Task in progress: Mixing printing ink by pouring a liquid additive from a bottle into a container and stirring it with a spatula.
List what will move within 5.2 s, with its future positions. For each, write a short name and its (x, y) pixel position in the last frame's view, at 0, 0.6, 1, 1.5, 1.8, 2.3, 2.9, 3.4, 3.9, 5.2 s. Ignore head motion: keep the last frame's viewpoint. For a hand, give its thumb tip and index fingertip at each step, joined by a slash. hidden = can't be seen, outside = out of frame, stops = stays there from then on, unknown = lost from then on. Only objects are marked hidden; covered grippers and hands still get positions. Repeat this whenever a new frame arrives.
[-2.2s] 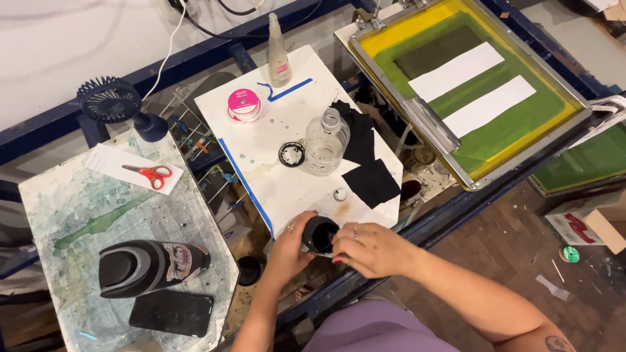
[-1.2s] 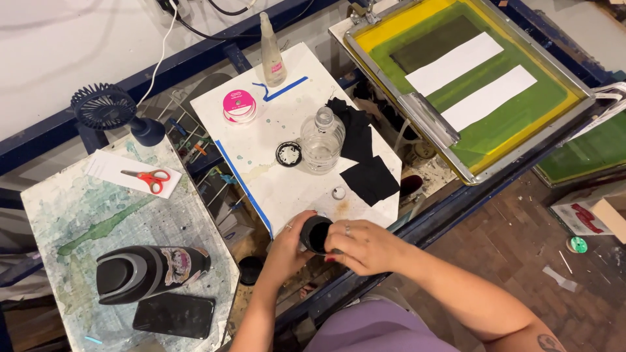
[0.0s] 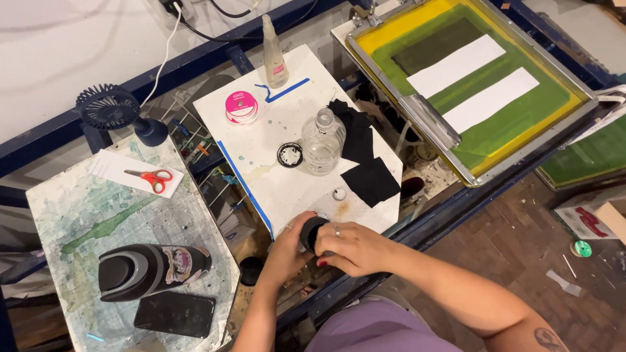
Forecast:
gray-handled metal spatula: (325, 254) (322, 251) (325, 248) (321, 261) (327, 253) (333, 244) (329, 245) (326, 251) (374, 232) (346, 257)
right hand: (320, 260)/(319, 257) (319, 254)/(317, 252) (322, 250)/(319, 246) (317, 263)/(312, 260) (322, 255)/(319, 253) (330, 247)/(329, 243) (323, 251)/(323, 245) (320, 255)/(323, 251) (378, 235)/(379, 230) (345, 262)/(342, 259)

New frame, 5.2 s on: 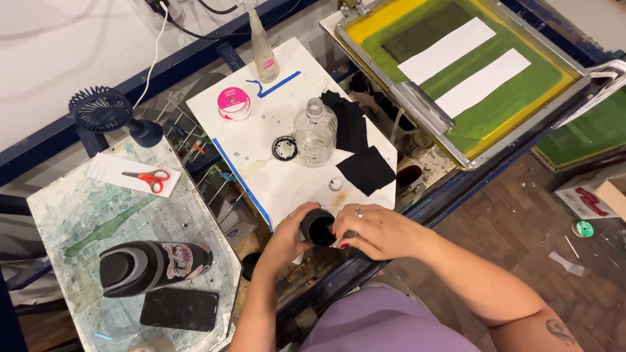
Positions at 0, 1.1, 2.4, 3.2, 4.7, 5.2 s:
gray-handled metal spatula: (341, 238) (338, 233) (338, 238) (335, 228) (359, 210) (378, 199)
right hand: (341, 242)/(338, 240) (336, 240)/(337, 237) (331, 245)/(332, 243) (330, 234)/(328, 231) (363, 205)/(366, 204) (398, 186)/(400, 184)

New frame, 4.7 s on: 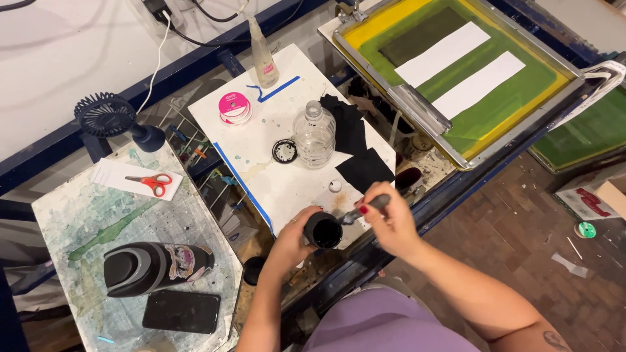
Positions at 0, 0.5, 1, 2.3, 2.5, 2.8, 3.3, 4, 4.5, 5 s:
black ink jar: (323, 230) (321, 222) (324, 227) (319, 216) (319, 215) (317, 219) (311, 218) stops
gray-handled metal spatula: (360, 211) (378, 200) (349, 227) (391, 198) (388, 199) (335, 232) (323, 220) stops
small white bottle cap: (335, 186) (335, 186) (335, 186) (335, 186) (335, 186) (335, 186) (334, 185) (355, 127) hidden hidden
left hand: (324, 245)/(323, 209) (323, 244)/(317, 203) (326, 243)/(323, 205) (324, 240)/(314, 198) (324, 240)/(313, 198) (327, 241)/(320, 199) (317, 244)/(297, 192) (333, 145)/(311, 101) (331, 149)/(309, 109) (329, 149)/(305, 111)
right hand: (363, 206)/(366, 205) (397, 187)/(399, 184) (349, 224)/(352, 224) (430, 182)/(434, 183) (421, 185)/(426, 185) (332, 239)/(330, 236) (331, 196)/(335, 186) (349, 134)/(342, 118) (326, 105)/(308, 112) (327, 109)/(311, 114)

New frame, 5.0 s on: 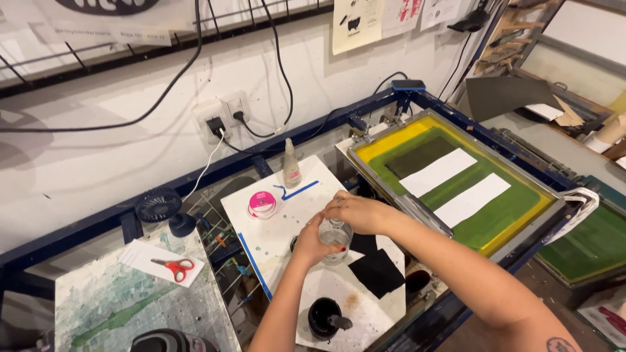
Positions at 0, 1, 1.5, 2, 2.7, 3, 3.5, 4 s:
clear plastic bottle: (335, 239) (335, 235) (337, 240) (333, 242) (282, 220) (261, 246) (267, 246) (267, 246)
small white bottle cap: hidden (336, 216) hidden hidden (269, 200) (244, 224) (237, 221) (230, 218)
left hand: (344, 250)/(324, 214) (343, 249)/(327, 211) (346, 256)/(336, 215) (345, 253)/(323, 219) (295, 234)/(263, 204) (273, 251)/(236, 229) (281, 262)/(230, 236) outside
right hand: (344, 216)/(330, 218) (347, 220)/(330, 212) (336, 239)/(332, 222) (324, 216)/(333, 215) (386, 258)/(389, 256) (430, 297)/(429, 300) (447, 326)/(448, 333) outside

